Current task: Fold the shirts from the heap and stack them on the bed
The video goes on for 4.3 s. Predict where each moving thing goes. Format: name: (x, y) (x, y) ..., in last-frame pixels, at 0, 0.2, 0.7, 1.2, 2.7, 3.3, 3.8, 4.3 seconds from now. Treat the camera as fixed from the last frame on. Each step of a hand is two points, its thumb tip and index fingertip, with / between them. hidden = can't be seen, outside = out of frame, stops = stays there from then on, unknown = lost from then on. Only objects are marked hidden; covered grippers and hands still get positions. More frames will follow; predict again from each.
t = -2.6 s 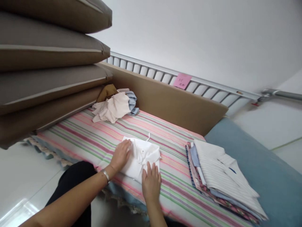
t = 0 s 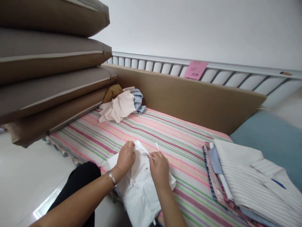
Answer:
left hand: (131, 152)/(135, 148) (124, 156)/(129, 148) (134, 156)/(141, 148) (132, 145)/(131, 145) (140, 154)/(143, 149) (143, 147)/(144, 147) (168, 183)/(165, 181) (169, 178)/(166, 178)
right hand: (151, 155)/(149, 156) (152, 155)/(150, 157) (151, 158)/(150, 159) (153, 158)/(151, 157) (153, 157)/(151, 157) (166, 170)/(164, 172) (172, 163)/(167, 164) (171, 170)/(169, 169)

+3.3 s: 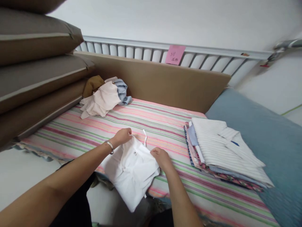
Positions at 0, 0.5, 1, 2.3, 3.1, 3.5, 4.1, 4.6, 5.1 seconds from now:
white collared shirt: (133, 170) (129, 166) stops
left hand: (130, 136)/(131, 136) (153, 162)/(151, 162) (155, 158)/(153, 158) (129, 170)/(127, 153) stops
right hand: (152, 152)/(151, 154) (157, 145)/(153, 147) (156, 151)/(155, 151) (128, 152)/(125, 144) (137, 144)/(136, 141) (145, 143)/(145, 146) (137, 149)/(139, 151) (141, 140)/(142, 144) (133, 138)/(135, 144)

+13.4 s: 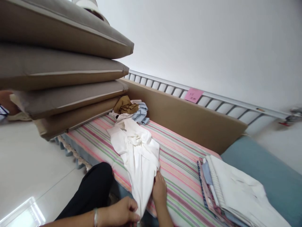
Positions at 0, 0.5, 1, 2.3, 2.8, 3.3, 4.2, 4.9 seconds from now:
cream long-sleeved shirt: (137, 156) (132, 163) (151, 162) (143, 183) (142, 179) (140, 183) stops
left hand: (144, 222)/(135, 221) outside (134, 138)/(132, 140) (127, 153)/(130, 148) (127, 142)/(124, 145) (125, 154)/(121, 155) (122, 156)/(123, 156) (123, 152)/(120, 156)

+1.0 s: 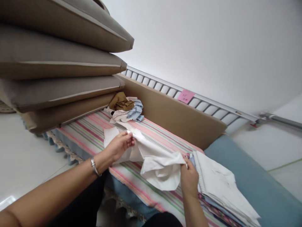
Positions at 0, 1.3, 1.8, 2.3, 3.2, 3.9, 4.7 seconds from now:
cream long-sleeved shirt: (149, 156) (138, 175) (138, 172) (136, 176) stops
left hand: (135, 134)/(132, 137) (123, 149)/(126, 144) (124, 138)/(120, 141) (121, 149)/(117, 151) (119, 151)/(119, 151) (119, 147)/(116, 151) (120, 148)/(119, 151)
right hand: (182, 159)/(179, 158) (172, 181)/(170, 176) (172, 177)/(169, 177) (170, 176)/(172, 172) (132, 148)/(135, 152) (150, 148)/(150, 147) (156, 180)/(156, 175)

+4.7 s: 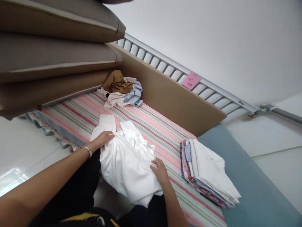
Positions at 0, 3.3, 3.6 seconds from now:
cream long-sleeved shirt: (130, 164) (137, 145) (134, 144)
left hand: (115, 136)/(114, 138) (106, 140)/(100, 144) (107, 147)/(103, 145)
right hand: (152, 166)/(152, 161) (142, 187)/(138, 194) (136, 178)/(136, 184)

